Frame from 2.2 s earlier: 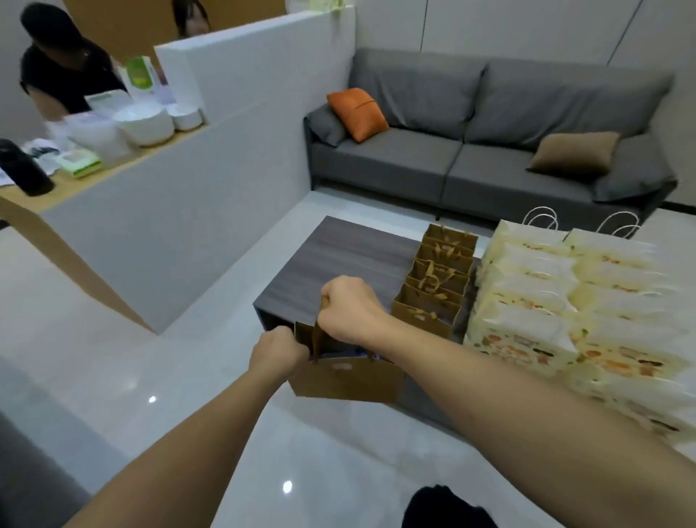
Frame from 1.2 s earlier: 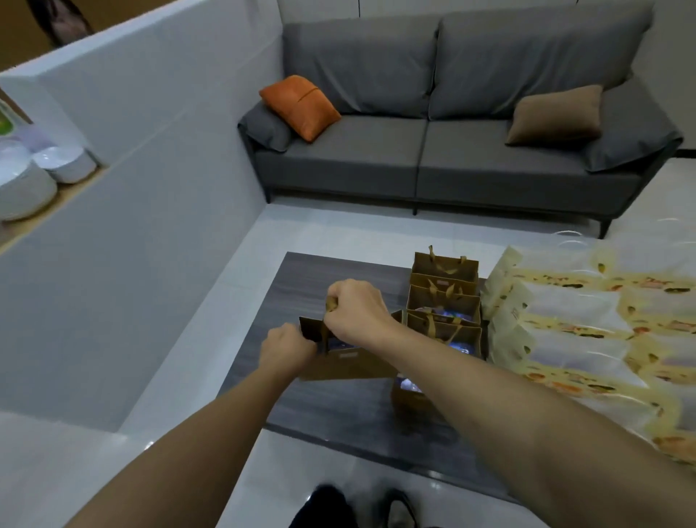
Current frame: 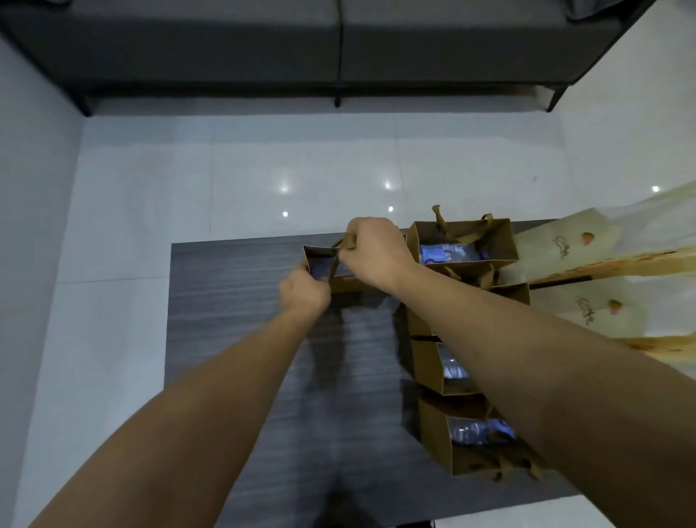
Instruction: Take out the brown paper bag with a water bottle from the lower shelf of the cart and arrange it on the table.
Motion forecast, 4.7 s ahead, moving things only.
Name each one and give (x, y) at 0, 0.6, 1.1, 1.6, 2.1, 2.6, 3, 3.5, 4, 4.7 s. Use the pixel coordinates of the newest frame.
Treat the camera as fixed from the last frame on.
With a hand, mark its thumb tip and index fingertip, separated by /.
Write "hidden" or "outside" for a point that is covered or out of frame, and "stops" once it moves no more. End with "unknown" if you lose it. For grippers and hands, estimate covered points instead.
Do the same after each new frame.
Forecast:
brown paper bag with water bottle: (341, 270) (328, 267) (375, 289) (505, 421) hidden hidden hidden hidden hidden hidden
left hand: (322, 274)/(314, 272) (319, 274)/(307, 268) (351, 259)/(344, 249) outside unknown
right hand: (348, 252)/(349, 253) (333, 244)/(333, 246) (394, 294)/(402, 266) outside unknown

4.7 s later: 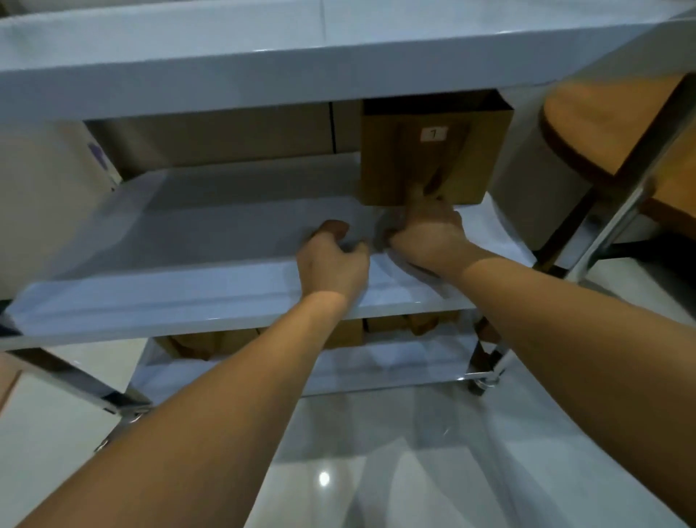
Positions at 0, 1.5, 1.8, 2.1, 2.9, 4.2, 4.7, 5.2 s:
brown paper bag with water bottle: (431, 150) (456, 210) (465, 207) outside hidden hidden hidden hidden
left hand: (362, 238)/(347, 226) (381, 256)/(379, 241) (410, 294)/(394, 291) (519, 258)/(484, 264) unknown
right hand: (385, 238)/(400, 200) (435, 284)/(464, 302) (567, 221)/(591, 217) unknown

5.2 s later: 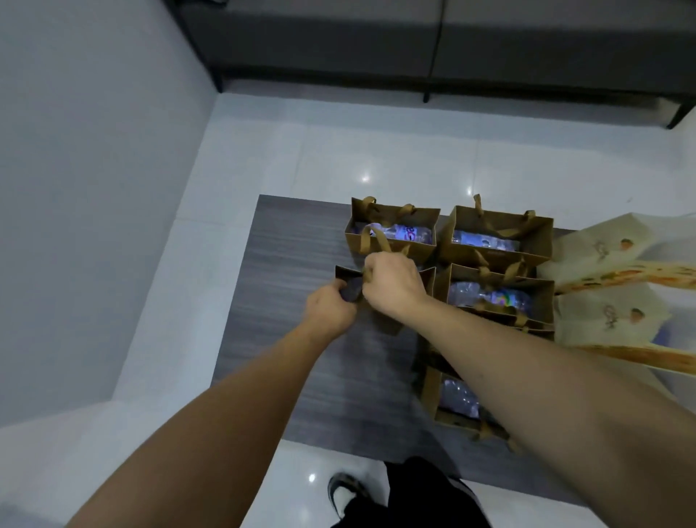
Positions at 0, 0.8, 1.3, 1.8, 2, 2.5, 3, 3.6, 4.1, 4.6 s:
brown paper bag with water bottle: (378, 296) (373, 285) (363, 283) (373, 277) (373, 277) hidden hidden hidden hidden hidden
left hand: (352, 302)/(348, 289) (364, 309)/(366, 288) (328, 307)/(333, 280) (429, 353)/(447, 318) (587, 526)/(605, 478) outside unknown
right hand: (369, 283)/(366, 283) (366, 271)/(366, 262) (370, 294)/(374, 280) (445, 408)/(466, 384) outside outside unknown

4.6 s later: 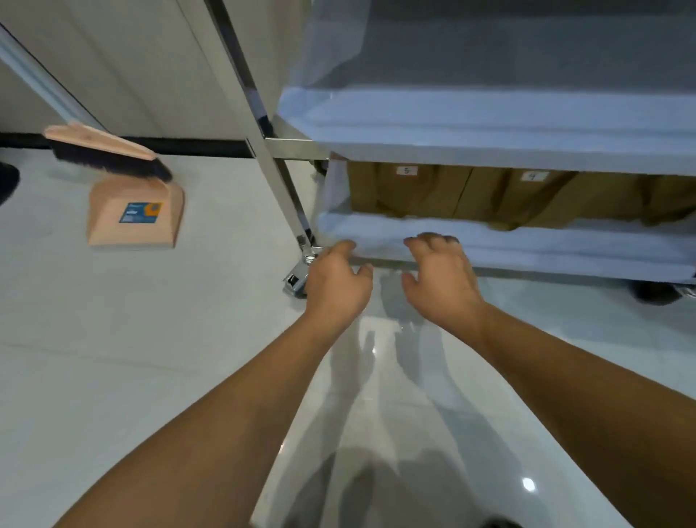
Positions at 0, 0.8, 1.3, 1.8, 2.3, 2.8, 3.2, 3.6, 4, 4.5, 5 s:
brown paper bag with water bottle: (406, 189) (406, 189) (402, 195) (405, 211) (405, 217) (395, 237) hidden hidden hidden hidden hidden
left hand: (367, 262)/(353, 242) (379, 202)/(365, 197) (358, 183)/(336, 183) (354, 204)/(351, 194) (348, 228)/(343, 209) (352, 246)/(345, 236) (352, 325)/(362, 333) unknown
right hand: (409, 271)/(411, 237) (383, 244)/(390, 203) (385, 261)/(386, 261) (376, 243)/(391, 251) (394, 231)/(400, 216) (391, 268)/(406, 287) unknown

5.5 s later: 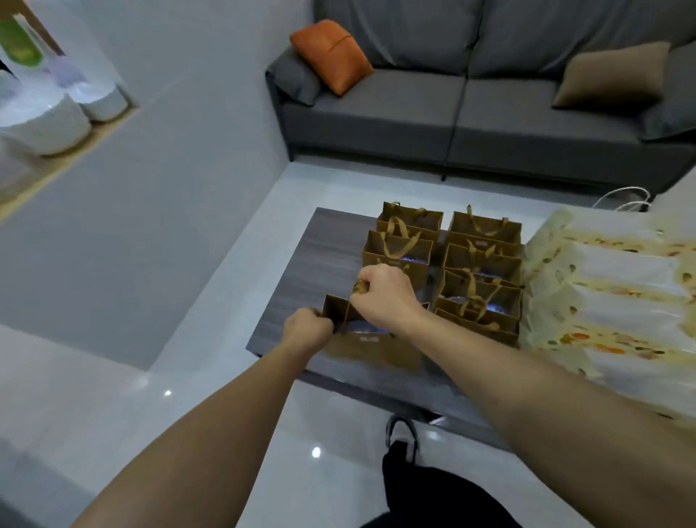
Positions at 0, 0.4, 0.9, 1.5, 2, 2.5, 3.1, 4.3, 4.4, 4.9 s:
brown paper bag with water bottle: (373, 337) (380, 293) (384, 283) (392, 291) stops
left hand: (327, 326)/(327, 328) (366, 278)/(356, 280) (367, 279)/(366, 277) (415, 243)/(417, 243) outside unknown
right hand: (357, 296)/(358, 301) (372, 268)/(373, 265) (380, 255)/(382, 255) (424, 256)/(445, 246) (694, 457)/outside unknown

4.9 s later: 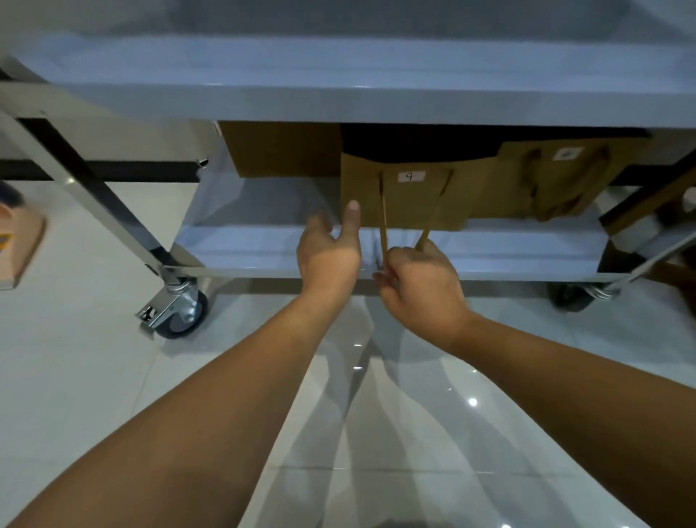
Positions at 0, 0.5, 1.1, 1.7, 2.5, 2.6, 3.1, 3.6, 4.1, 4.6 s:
brown paper bag with water bottle: (411, 187) (419, 208) (415, 227) (425, 292) hidden hidden hidden hidden hidden hidden
left hand: (352, 200)/(331, 211) (345, 210)/(344, 201) (338, 236)/(344, 215) (367, 293)/(347, 302) unknown
right hand: (386, 277)/(393, 280) (381, 290)/(383, 292) (407, 256)/(407, 252) (500, 195)/(519, 185) unknown

